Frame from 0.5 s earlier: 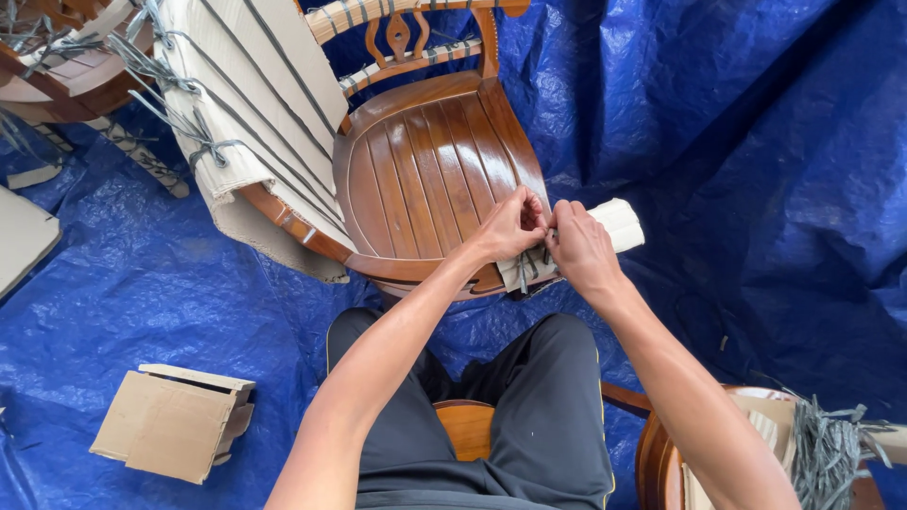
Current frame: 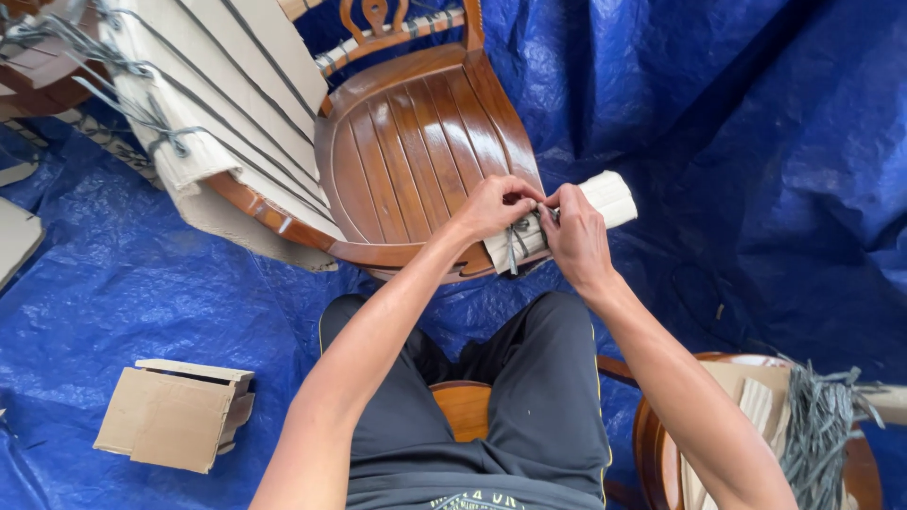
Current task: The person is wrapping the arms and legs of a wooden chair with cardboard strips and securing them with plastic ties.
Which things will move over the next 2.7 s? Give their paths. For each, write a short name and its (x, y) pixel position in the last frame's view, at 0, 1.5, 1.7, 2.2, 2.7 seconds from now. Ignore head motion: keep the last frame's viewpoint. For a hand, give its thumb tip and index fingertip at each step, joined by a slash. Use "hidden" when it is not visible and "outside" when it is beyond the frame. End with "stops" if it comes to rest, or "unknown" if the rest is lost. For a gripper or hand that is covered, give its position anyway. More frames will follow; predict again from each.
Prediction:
dark grey plastic tie: (520, 234) (532, 222) (535, 223) (528, 213) (528, 213)
left hand: (532, 203)/(540, 199) (531, 187)/(534, 186) (528, 183)/(534, 180) (486, 149)/(490, 152) (449, 164)/(456, 162)
right hand: (541, 208)/(553, 203) (554, 220)/(548, 219) (560, 238)/(549, 234) (658, 413)/(659, 409) (753, 494)/(754, 499)

